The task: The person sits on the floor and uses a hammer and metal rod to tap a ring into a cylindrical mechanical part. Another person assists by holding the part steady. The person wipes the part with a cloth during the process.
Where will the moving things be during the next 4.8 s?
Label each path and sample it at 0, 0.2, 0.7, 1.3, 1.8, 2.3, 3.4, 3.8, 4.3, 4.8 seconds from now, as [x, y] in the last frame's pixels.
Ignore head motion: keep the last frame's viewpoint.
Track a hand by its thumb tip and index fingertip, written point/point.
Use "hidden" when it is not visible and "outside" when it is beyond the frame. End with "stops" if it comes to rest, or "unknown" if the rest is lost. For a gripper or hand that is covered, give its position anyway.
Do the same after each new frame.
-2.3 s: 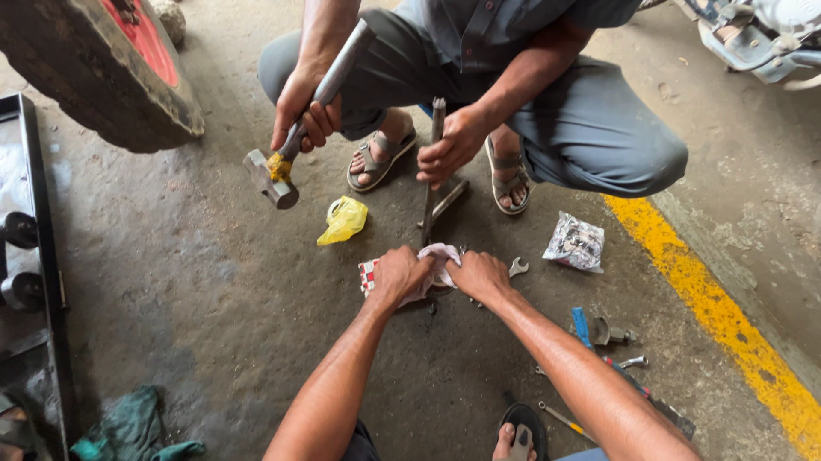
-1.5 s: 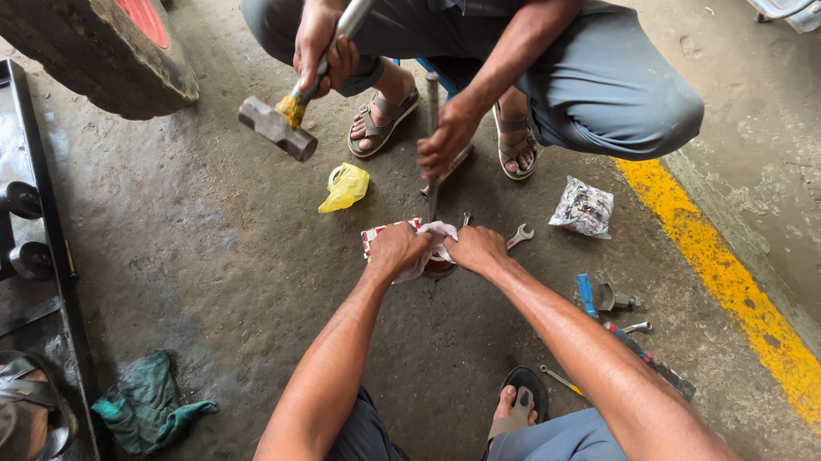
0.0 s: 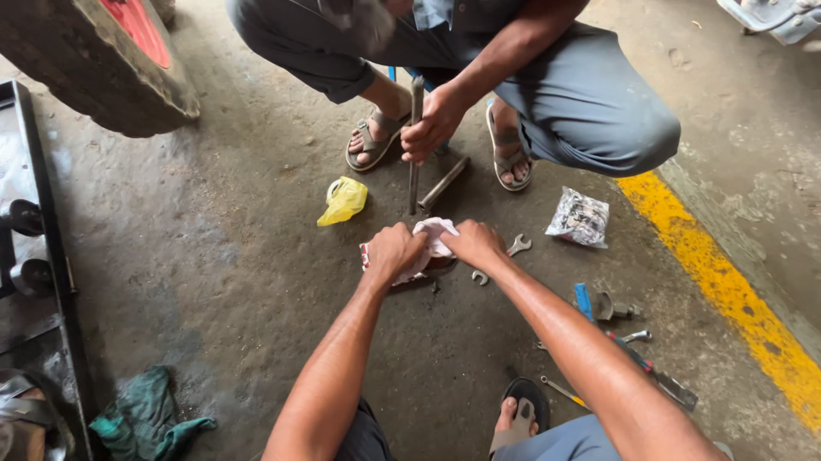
pale pink cloth: [434, 238] [434, 239] [433, 240] [435, 249] [431, 239] [425, 248] [442, 273] [437, 294] [436, 271] [441, 275]
left hand: [424, 235]/[407, 241] [424, 235]/[407, 241] [422, 237]/[406, 242] [426, 234]/[407, 241] [421, 234]/[404, 240] [419, 243]/[405, 252] [443, 253]/[423, 237] [427, 257]/[417, 259] [418, 247]/[406, 251] [424, 245]/[407, 250]
right hand: [445, 234]/[458, 238] [445, 238]/[456, 242] [444, 240]/[456, 245] [440, 244]/[457, 244] [443, 238]/[454, 242] [438, 236]/[454, 235] [453, 259]/[461, 263] [446, 263]/[449, 259] [441, 255]/[449, 265] [443, 250]/[457, 259]

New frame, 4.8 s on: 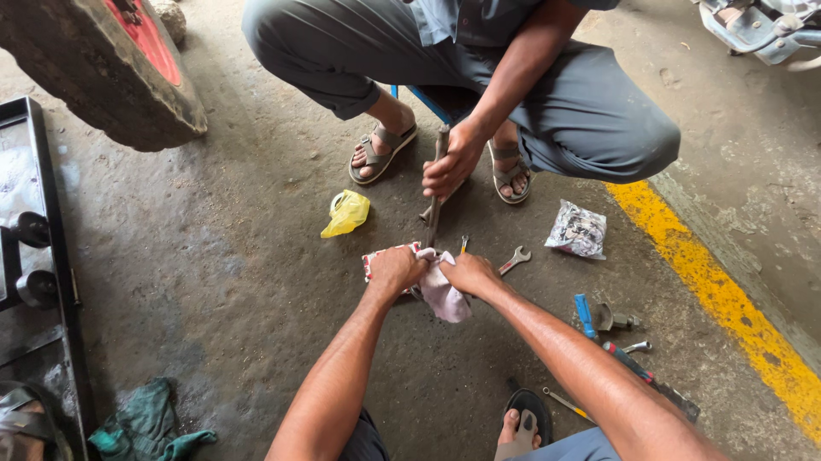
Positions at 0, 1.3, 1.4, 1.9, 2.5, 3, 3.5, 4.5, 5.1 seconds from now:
pale pink cloth: [441, 288] [442, 272] [442, 273] [443, 273] [443, 276] [438, 272] [441, 274] [442, 274] [436, 251]
left hand: [425, 258]/[408, 263] [426, 251]/[408, 256] [426, 253]/[410, 257] [428, 251]/[410, 256] [428, 252]/[410, 256] [422, 253]/[406, 258] [422, 253]/[407, 258] [424, 251]/[408, 258] [413, 246]/[398, 254]
right hand: [444, 264]/[457, 273] [448, 254]/[452, 254] [449, 256]/[454, 256] [448, 255]/[454, 256] [447, 257]/[455, 259] [443, 255]/[450, 255] [444, 257]/[449, 257] [445, 254]/[451, 253] [447, 236]/[462, 229]

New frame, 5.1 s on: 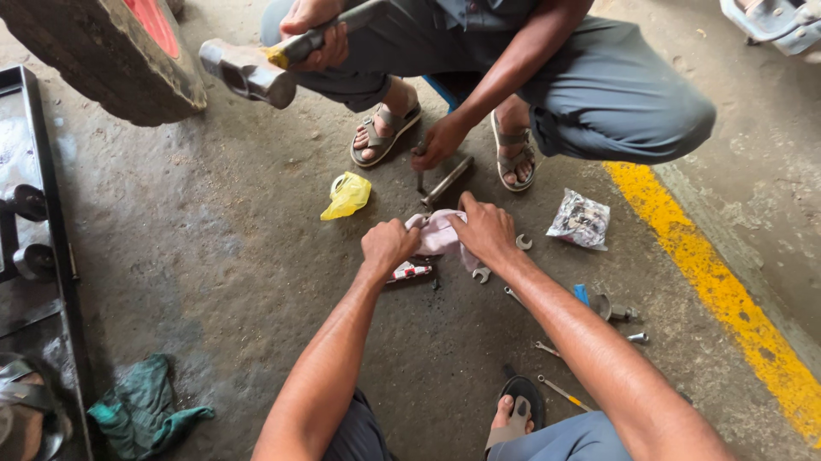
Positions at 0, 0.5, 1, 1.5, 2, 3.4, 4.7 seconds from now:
pale pink cloth: [439, 234] [446, 218] [452, 287] [440, 258] [436, 243] [524, 177] [462, 185]
cylindrical metal part: hidden [424, 223] [430, 236] [436, 248] [441, 260] [495, 144] [450, 175]
left hand: [416, 228]/[400, 236] [429, 229]/[413, 241] [450, 268]/[445, 248] [441, 243]/[430, 232] [419, 247]/[428, 225] [500, 235]/[508, 213] [454, 189]/[447, 186]
right hand: [450, 219]/[466, 212] [444, 229]/[455, 237] [447, 263]/[451, 257] [451, 260]/[452, 248] [459, 243]/[458, 230] [512, 149]/[489, 151] [480, 192]/[480, 213]

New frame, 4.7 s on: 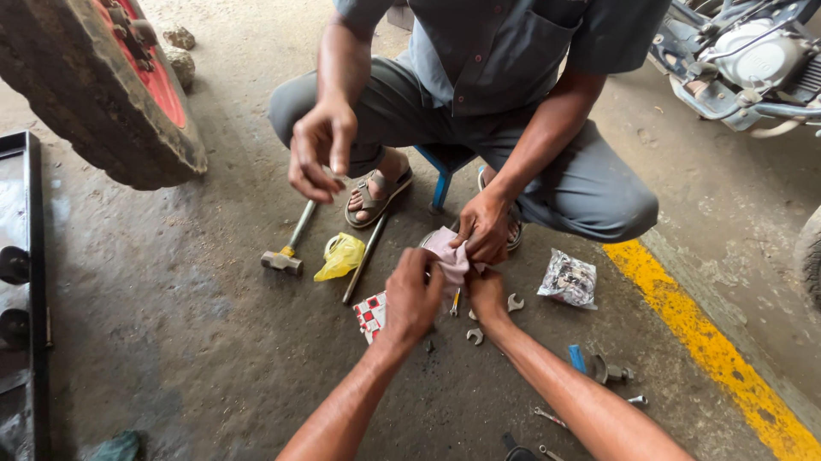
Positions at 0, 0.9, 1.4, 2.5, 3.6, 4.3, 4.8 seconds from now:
pale pink cloth: [448, 256] [429, 308] [431, 308] [439, 306] [429, 299] [425, 309] [427, 311]
left hand: [440, 264]/[433, 260] [422, 300]/[405, 307] [421, 300]/[405, 306] [426, 299]/[413, 302] [424, 296]/[403, 301] [421, 305]/[401, 310] [421, 305]/[400, 309]
right hand: [466, 260]/[466, 281] [437, 304]/[452, 268] [442, 304]/[454, 306] [459, 297]/[456, 294] [434, 305]/[446, 306] [436, 308]/[451, 313] [437, 311]/[454, 316]

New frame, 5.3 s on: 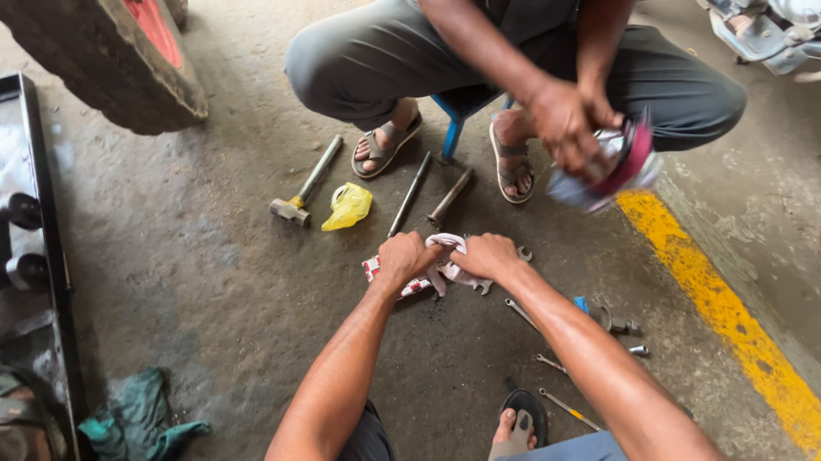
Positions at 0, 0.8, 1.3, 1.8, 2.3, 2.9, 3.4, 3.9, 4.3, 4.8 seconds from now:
pale pink cloth: [445, 254] [443, 252] [444, 249] [461, 239] [457, 243] stops
left hand: [443, 247]/[420, 252] [439, 247]/[418, 255] [439, 248]/[419, 252] [456, 238]/[435, 244] stops

